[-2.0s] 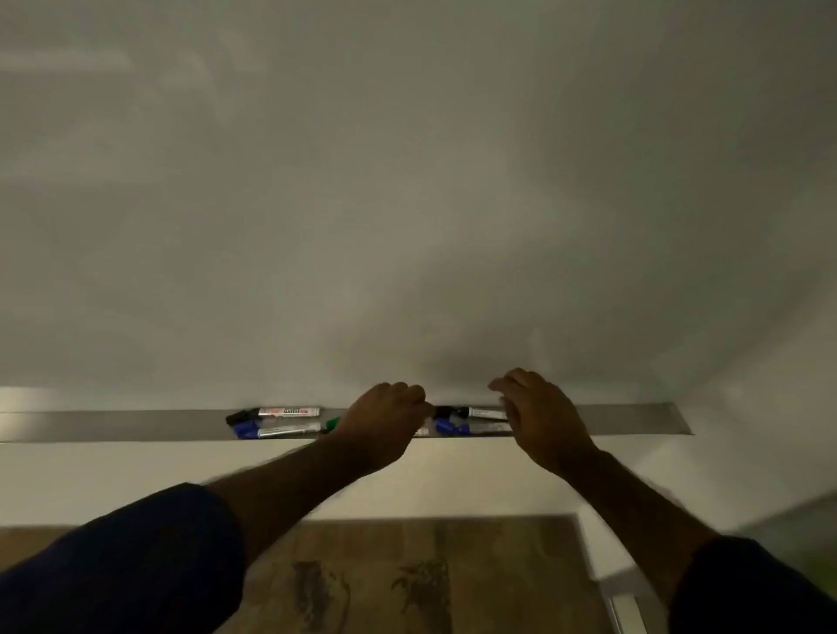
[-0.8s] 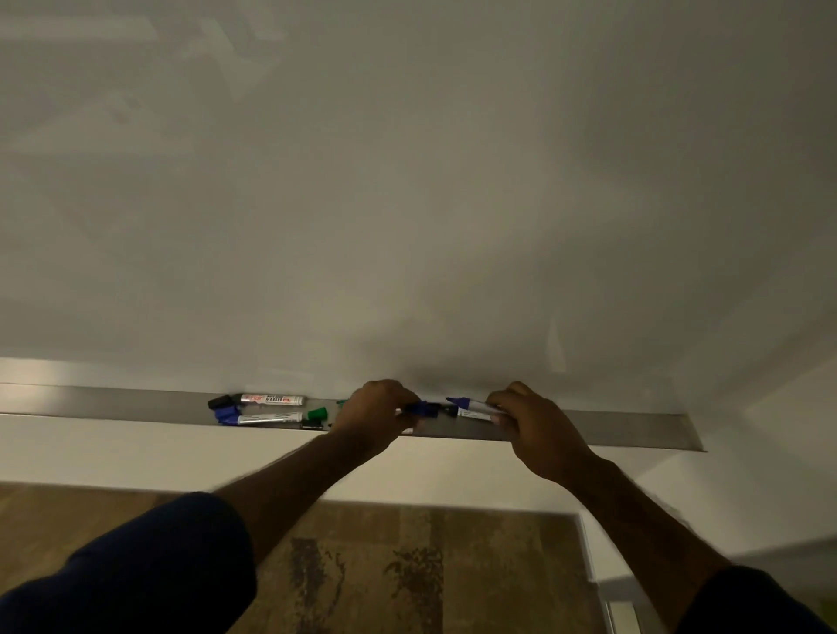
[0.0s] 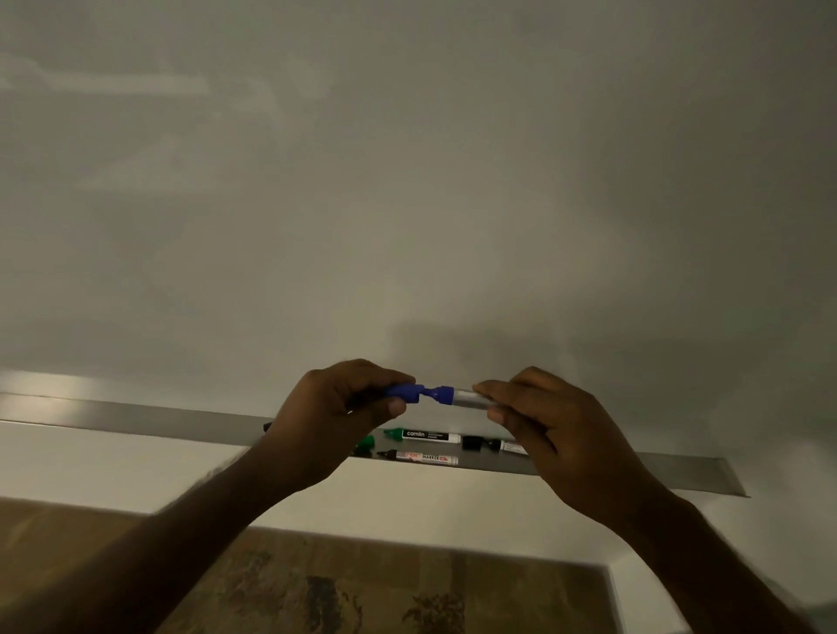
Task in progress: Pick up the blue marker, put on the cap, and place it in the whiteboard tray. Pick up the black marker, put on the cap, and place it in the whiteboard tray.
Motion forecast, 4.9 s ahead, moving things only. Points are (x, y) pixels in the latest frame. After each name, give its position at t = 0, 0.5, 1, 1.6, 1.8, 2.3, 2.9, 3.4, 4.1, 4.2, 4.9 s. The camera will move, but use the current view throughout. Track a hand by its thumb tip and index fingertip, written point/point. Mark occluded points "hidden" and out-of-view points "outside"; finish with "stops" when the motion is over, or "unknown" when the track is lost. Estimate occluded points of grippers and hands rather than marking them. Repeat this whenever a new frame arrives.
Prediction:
blue marker with silver barrel: (467, 397) (456, 404) (464, 413) (480, 426) (495, 429) (515, 449) (513, 464) (520, 466) stops
blue marker cap: (403, 392) (393, 395) (421, 410) (449, 425) (466, 426) (490, 448) (486, 465) stops
black marker with white barrel: (511, 447) (511, 447) (511, 447) (511, 447) (511, 447) (511, 447) (511, 447) (512, 447) (523, 434) (528, 428) (524, 336)
black marker cap: (471, 443) (471, 443) (471, 443) (471, 443) (471, 443) (471, 443) (471, 443) (476, 442) (472, 437) (470, 429) (437, 341)
left hand: (395, 405)/(411, 383) (385, 411)/(398, 391) (405, 415)/(422, 409) (434, 422)/(445, 431) (455, 423)/(463, 422) (481, 450)/(488, 446) (483, 455)/(477, 462) (466, 445)/(467, 447) (474, 437)/(464, 440) (475, 431)/(467, 431) (446, 359)/(442, 333)
right hand: (492, 410)/(475, 384) (485, 418)/(463, 387) (491, 425)/(471, 400) (510, 437)/(492, 414) (521, 436)/(503, 418) (538, 466)/(525, 460) (535, 465)/(522, 460) (544, 459)/(527, 448) (551, 453)/(543, 444) (556, 449)/(546, 435) (546, 339)/(534, 322)

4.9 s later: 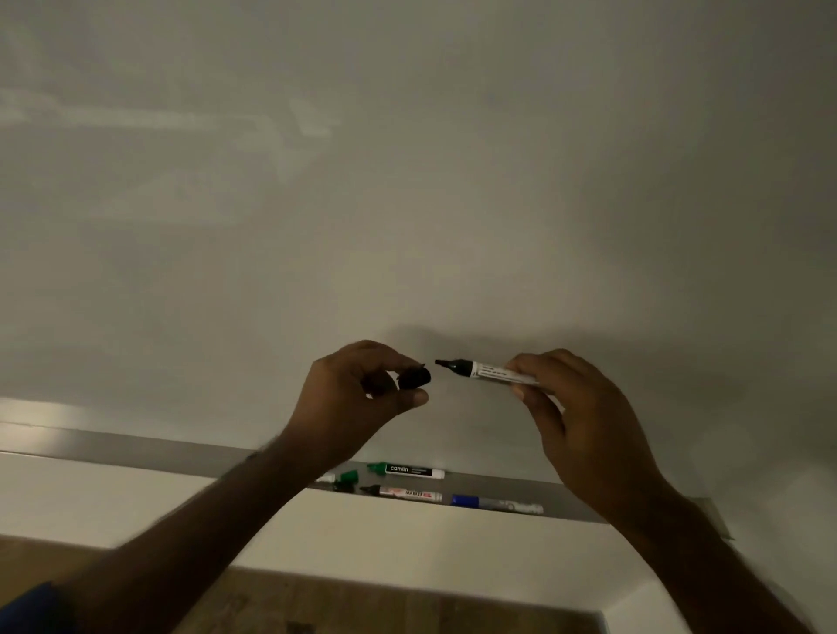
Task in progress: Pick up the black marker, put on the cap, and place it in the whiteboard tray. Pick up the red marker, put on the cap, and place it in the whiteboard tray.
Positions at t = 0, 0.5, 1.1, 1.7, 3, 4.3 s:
black marker with white barrel: (497, 374) (405, 349) (340, 354) (440, 396) (499, 489) (490, 496)
black marker cap: (413, 378) (331, 341) (329, 349) (412, 391) (463, 492) hidden
left hand: (422, 395)/(418, 369) (341, 366)/(341, 332) (315, 363)/(322, 334) (408, 397)/(417, 380) (461, 490)/(465, 486) (347, 480)/(349, 469)
right hand: (517, 377)/(506, 361) (459, 358)/(441, 334) (412, 360)/(391, 332) (483, 391)/(464, 378) (516, 497)/(505, 487) (421, 484)/(403, 466)

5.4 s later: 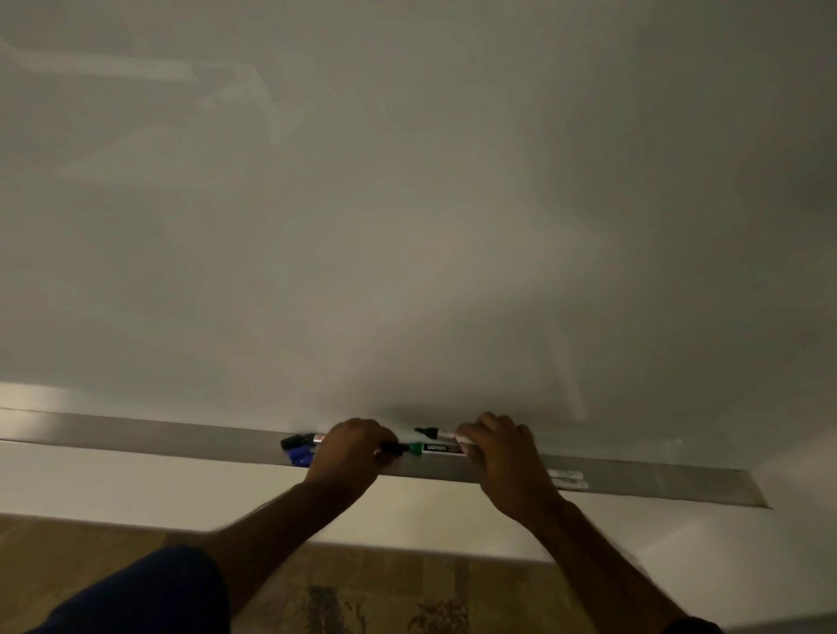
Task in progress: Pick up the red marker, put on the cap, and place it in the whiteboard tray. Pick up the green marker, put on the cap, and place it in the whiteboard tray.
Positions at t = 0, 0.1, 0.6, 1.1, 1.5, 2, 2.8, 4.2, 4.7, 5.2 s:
marker with red-printed label: (447, 437) (455, 400) (445, 290) (421, 265) (407, 285) (423, 292) (444, 364) (440, 469) stops
black marker cap: (390, 448) (389, 415) (333, 263) (303, 248) (351, 277) (374, 284) (412, 357) (417, 469) (409, 469) (409, 469)
green marker: (438, 448) (438, 448) (438, 448) (438, 448) (438, 448) (438, 448) (438, 448) (438, 448) (430, 445) (420, 453)
left hand: (394, 445)/(399, 435) (392, 422)/(398, 405) (326, 279)/(343, 248) (309, 266)/(334, 229) (328, 281)/(352, 250) (348, 278)/(377, 270) (399, 357)/(412, 344) (411, 464)/(413, 466) (383, 450)/(390, 442) (395, 459)/(394, 448)
right hand: (467, 435)/(456, 422) (472, 410)/(463, 394) (489, 307)/(462, 266) (491, 292)/(452, 241) (473, 304)/(437, 255) (480, 314)/(449, 279) (474, 361)/(451, 351) (462, 470)/(448, 462) (449, 457)/(444, 451) (445, 459)/(446, 466)

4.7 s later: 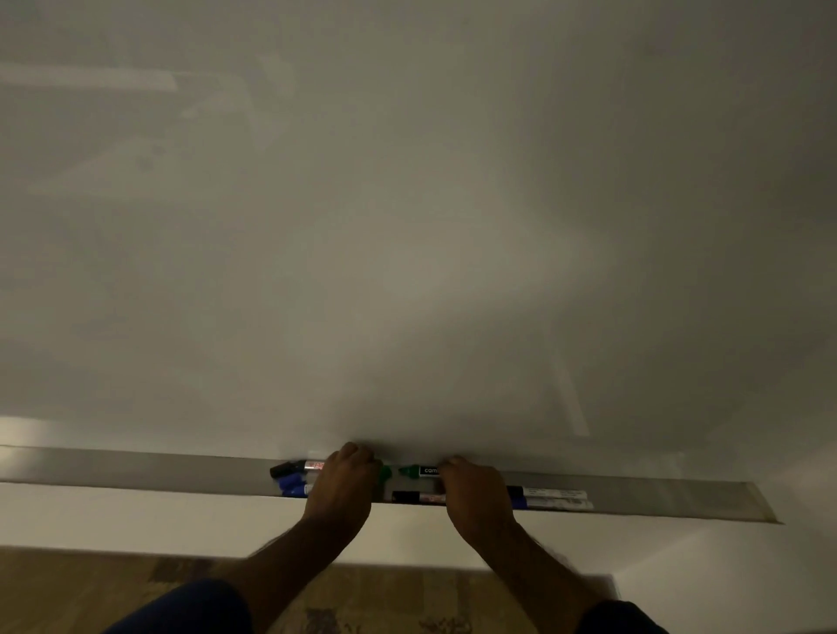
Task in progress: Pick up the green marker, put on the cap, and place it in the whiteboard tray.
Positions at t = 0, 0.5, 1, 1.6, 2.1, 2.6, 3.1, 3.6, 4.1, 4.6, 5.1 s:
green marker: (426, 471) (415, 479) (415, 457) (443, 320) (448, 259) hidden (495, 249) (463, 349) (441, 448) (431, 478) (432, 487)
green marker cap: (385, 473) (388, 479) (372, 451) (349, 317) (291, 246) (283, 240) (350, 245) (387, 344) (405, 440) (404, 475) (403, 486)
left hand: (377, 478)/(384, 469) (390, 487)/(388, 475) (371, 457)/(371, 448) (354, 334)/(354, 311) (326, 276)/(339, 221) (329, 254)/(359, 216) (355, 251)/(390, 230) (383, 344)/(395, 313) (397, 441)/(409, 428) (396, 481)/(407, 474) (389, 487)/(406, 481)
right hand: (446, 483)/(441, 476) (442, 484)/(444, 491) (430, 470)/(432, 462) (458, 328)/(445, 296) (495, 278)/(462, 233) (523, 264)/(466, 204) (528, 265)/(484, 207) (492, 339)/(468, 307) (465, 440)/(444, 427) (452, 481)/(433, 466) (453, 494)/(438, 480)

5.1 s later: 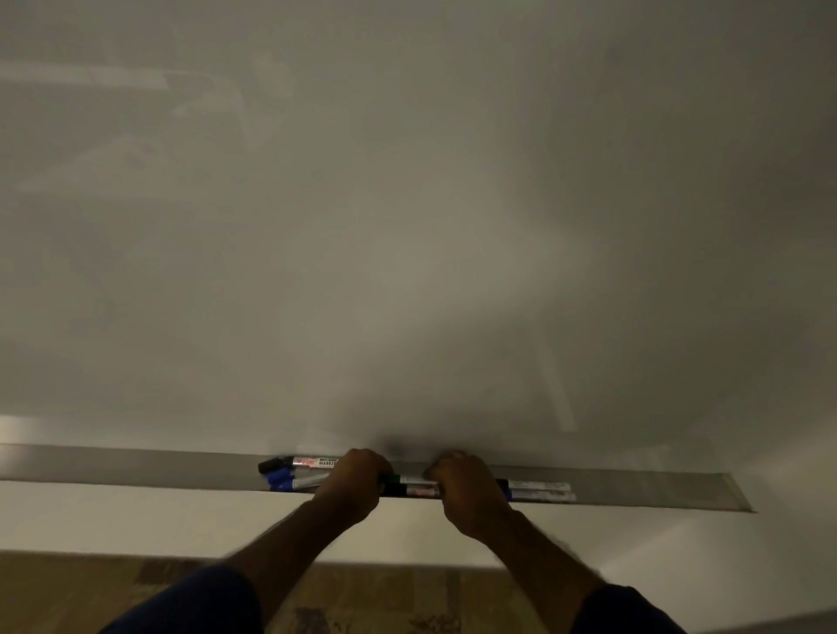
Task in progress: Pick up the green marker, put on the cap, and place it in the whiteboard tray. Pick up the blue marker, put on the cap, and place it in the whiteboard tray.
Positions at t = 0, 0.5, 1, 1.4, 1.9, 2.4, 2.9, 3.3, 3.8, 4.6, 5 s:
green marker: (418, 480) (432, 481) (441, 479) (443, 481) stops
blue DOMS marker: (307, 481) (307, 481) (307, 481) (307, 481) (307, 481) (307, 481) (291, 482) (286, 486) (313, 470) (236, 411) (17, 309)
blue marker cap: (277, 478) (277, 478) (277, 478) (277, 478) (277, 478) (278, 480) (279, 481) (280, 480) (273, 468) (215, 405) (51, 309)
left hand: (377, 481)/(394, 475) (388, 479)/(403, 471) (388, 477)/(397, 466) (389, 482)/(402, 473) (392, 484)/(405, 471) (321, 473)/(331, 464) (263, 471)/(273, 470) (283, 473)/(279, 470) (279, 472)/(261, 481) (216, 410)/(223, 390) (54, 326)/(88, 284)
right hand: (440, 488)/(426, 474) (460, 486)/(445, 475) (476, 481)/(465, 478) (477, 484)/(467, 477) (483, 477)/(470, 472) (398, 465)/(389, 458) (336, 477)/(319, 473) (316, 495)/(317, 480) (348, 472)/(345, 454) (311, 410)/(302, 376) (221, 325)/(215, 267)

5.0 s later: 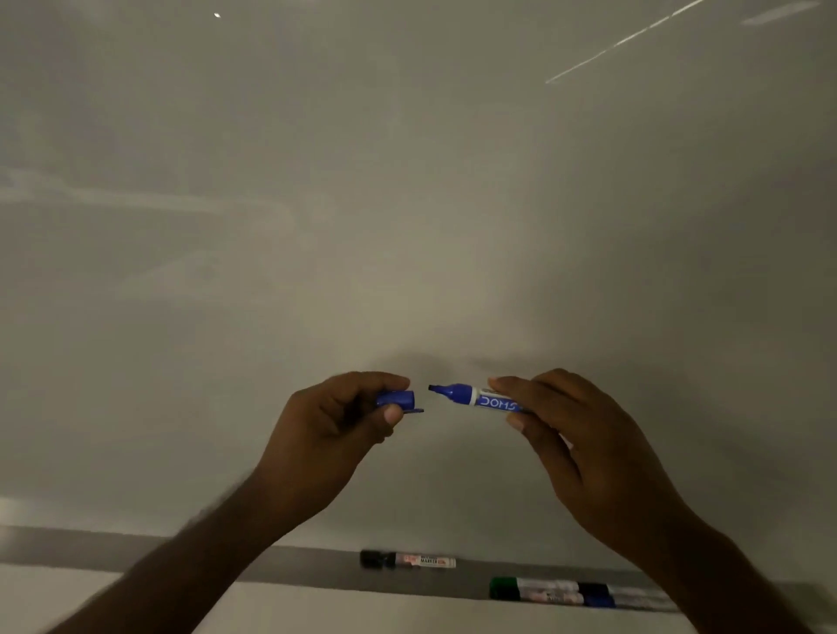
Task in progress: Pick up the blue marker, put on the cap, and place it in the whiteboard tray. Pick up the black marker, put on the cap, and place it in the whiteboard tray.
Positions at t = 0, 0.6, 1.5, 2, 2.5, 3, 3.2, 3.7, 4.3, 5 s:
blue DOMS marker: (489, 399) (649, 350) (647, 354) (540, 425) (453, 545) (451, 572) (449, 574) (440, 572) stops
blue marker cap: (396, 400) (488, 360) (517, 368) (462, 426) (412, 546) (416, 579) stops
left hand: (396, 411)/(407, 384) (489, 376)/(491, 347) (503, 368)/(511, 360) (456, 440)/(461, 417) (402, 545)/(414, 535) (413, 567)/(420, 566) (409, 565)/(411, 572) (411, 569)/(415, 569) (373, 562)/(384, 555) (359, 549)/(369, 547)
right hand: (519, 411)/(494, 375) (587, 374)/(552, 341) (573, 376)/(549, 344) (510, 439)/(506, 431) (468, 550)/(453, 545) (479, 577)/(460, 574) (481, 580)/(455, 573) (469, 567)/(472, 571) (438, 563)/(438, 561) (444, 560)/(442, 552)

